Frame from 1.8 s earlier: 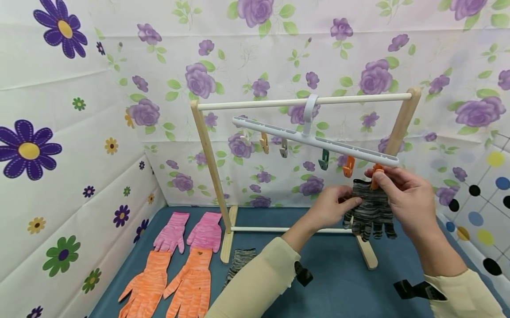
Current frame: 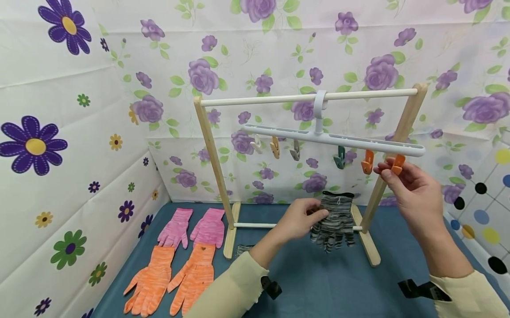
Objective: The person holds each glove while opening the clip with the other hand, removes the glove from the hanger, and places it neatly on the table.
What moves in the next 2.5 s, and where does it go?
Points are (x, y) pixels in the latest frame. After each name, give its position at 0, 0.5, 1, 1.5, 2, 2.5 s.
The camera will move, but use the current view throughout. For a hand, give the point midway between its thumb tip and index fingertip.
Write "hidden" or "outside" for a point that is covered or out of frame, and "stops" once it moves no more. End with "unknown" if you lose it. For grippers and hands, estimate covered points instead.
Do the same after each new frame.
black and gray striped glove: (335, 221) (322, 224) (309, 231) (302, 245) (295, 261) (291, 269)
left hand: (318, 214) (305, 217) (292, 224) (286, 236) (281, 247) (277, 252)
right hand: (378, 167) (380, 169) (380, 180) (376, 195) (371, 210) (366, 222)

